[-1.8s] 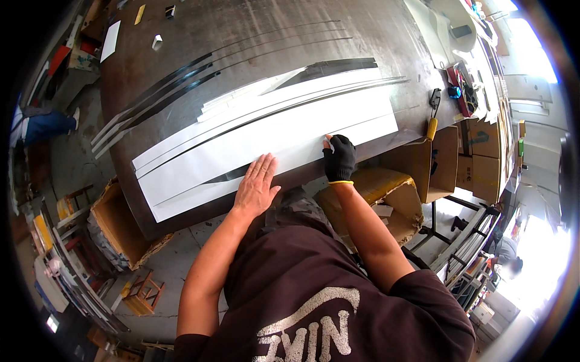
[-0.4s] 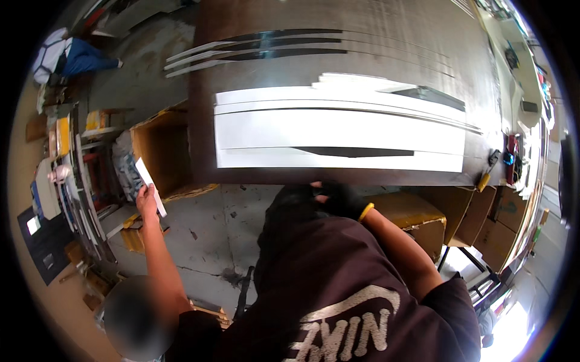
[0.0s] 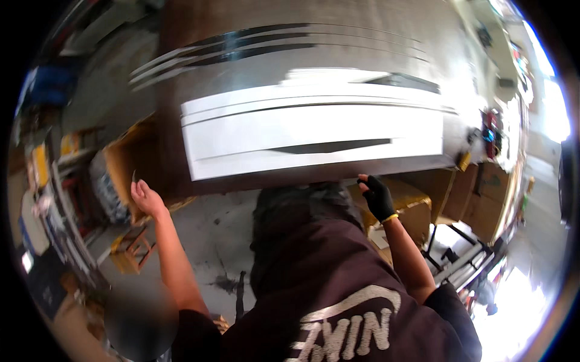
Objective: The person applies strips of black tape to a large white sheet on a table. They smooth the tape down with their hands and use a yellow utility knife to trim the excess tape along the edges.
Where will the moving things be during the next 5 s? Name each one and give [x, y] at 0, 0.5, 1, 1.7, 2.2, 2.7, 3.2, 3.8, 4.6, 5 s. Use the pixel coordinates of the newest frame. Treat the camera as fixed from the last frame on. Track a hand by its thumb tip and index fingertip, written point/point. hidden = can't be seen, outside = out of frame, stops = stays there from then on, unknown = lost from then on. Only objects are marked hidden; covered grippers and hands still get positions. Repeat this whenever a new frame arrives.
yellow-handled sealing iron: [469, 148] [461, 138] [460, 143] [358, 158] [410, 148] [375, 153] [202, 183] [256, 180] [365, 154] [361, 155]
left hand: [139, 181]/[134, 181] [302, 183]/[301, 163] [309, 174]/[311, 154] [313, 174]/[312, 154] [308, 174]/[307, 154] [286, 198]/[282, 180] [216, 231]/[205, 220] [224, 221]/[216, 211] [242, 213]/[236, 203] [236, 218]/[229, 209]
right hand: [360, 185]/[359, 177] [449, 153]/[453, 157] [455, 144]/[452, 145] [340, 185]/[343, 176] [391, 169]/[390, 172] [359, 179]/[361, 179] [226, 200]/[235, 191] [281, 202]/[286, 187] [354, 177]/[358, 175] [353, 176]/[354, 177]

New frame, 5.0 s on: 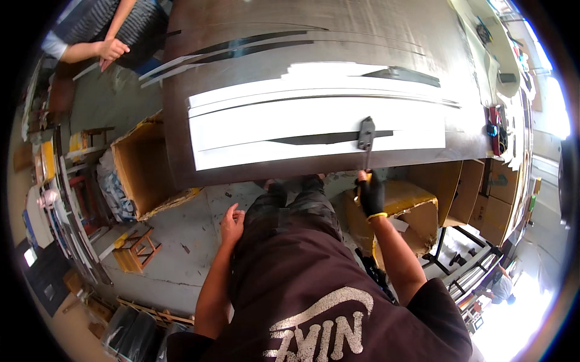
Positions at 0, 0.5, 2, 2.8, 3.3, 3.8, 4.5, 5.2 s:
yellow-handled sealing iron: [366, 148] [195, 168] [475, 143] stops
long tapered black strip: [324, 138] [324, 138] [313, 146] [312, 144] [323, 142] [317, 144] [321, 143] [338, 142]
left hand: [242, 212]/[236, 204] [222, 237]/[217, 230] [292, 202]/[286, 194] [294, 213]/[297, 210] [289, 207]/[289, 200] [295, 204]/[291, 198] [278, 176]/[276, 174] [285, 154]/[283, 153]
right hand: [360, 172]/[361, 175] [212, 192]/[221, 183] [427, 132]/[429, 125] [419, 140]/[421, 139] [429, 140]/[430, 139] [425, 142]/[426, 140] [408, 145]/[410, 141] [300, 154]/[304, 151]

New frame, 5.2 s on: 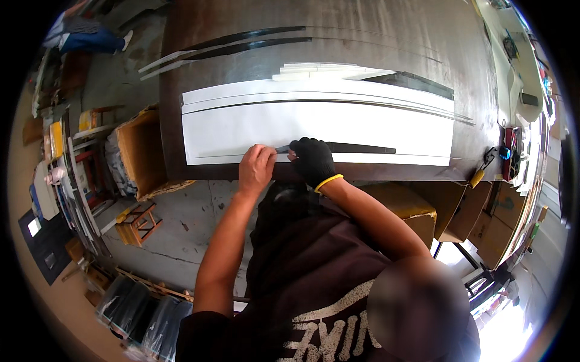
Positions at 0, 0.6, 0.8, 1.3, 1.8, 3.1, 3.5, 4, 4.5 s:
long tapered black strip: [333, 147] [322, 148] [329, 148] [333, 149] [316, 149] stops
left hand: [274, 155]/[273, 153] [273, 154]/[270, 152] [270, 155]/[268, 152] [268, 154]/[265, 152] [311, 157]/[309, 153] [222, 154]/[221, 153] [189, 159]/[187, 158] [223, 171]/[219, 156] [222, 171]/[221, 157]
right hand: [290, 157]/[294, 153] [327, 154]/[329, 153] [369, 154]/[372, 154] [409, 157]/[412, 155] [321, 158]/[323, 154] [324, 153]/[327, 151] stops

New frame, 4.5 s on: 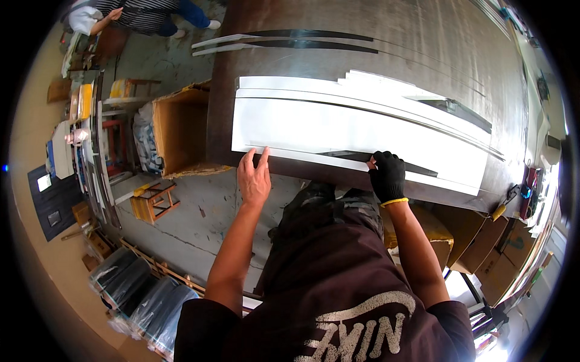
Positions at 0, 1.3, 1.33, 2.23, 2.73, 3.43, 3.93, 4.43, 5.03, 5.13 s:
right hand: [370, 165]/[374, 163] [401, 187]/[410, 171] stops

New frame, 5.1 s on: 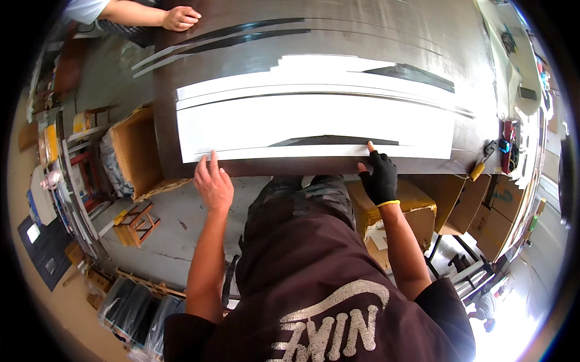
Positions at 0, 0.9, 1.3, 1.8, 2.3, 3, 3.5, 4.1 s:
left hand: [220, 170]/[213, 152] [226, 164]/[214, 150] [291, 168]/[293, 146] [290, 167]/[291, 145] [290, 167]/[290, 146] [288, 168]/[287, 146] [291, 167]/[291, 145] [308, 174]/[306, 168]
right hand: [362, 166]/[370, 143] [361, 167]/[368, 141] [360, 169]/[368, 142] [361, 164]/[369, 141] [307, 174]/[303, 146] [390, 169]/[398, 142] [353, 164]/[348, 139] [285, 180]/[269, 155]

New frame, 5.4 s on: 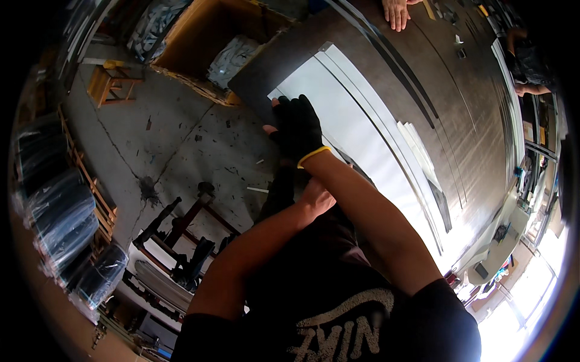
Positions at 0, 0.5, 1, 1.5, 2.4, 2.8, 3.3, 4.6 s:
long tapered black strip: [350, 162] [350, 162] [350, 162] [350, 162] [350, 162] [349, 171] [348, 178] [377, 99]
left hand: [343, 187]/[351, 169] [343, 188]/[351, 168] [340, 189]/[345, 170] [341, 189]/[337, 192] [330, 166]/[332, 153] [318, 163]/[319, 160] [346, 174]/[342, 178] [338, 157]/[332, 149]
right hand: [266, 126]/[275, 100] [290, 163]/[292, 138] [290, 155]/[291, 124] [251, 116]/[252, 90] [396, 242]/[405, 233] [401, 247]/[407, 242] [402, 252]/[406, 250] [440, 197]/[442, 198]

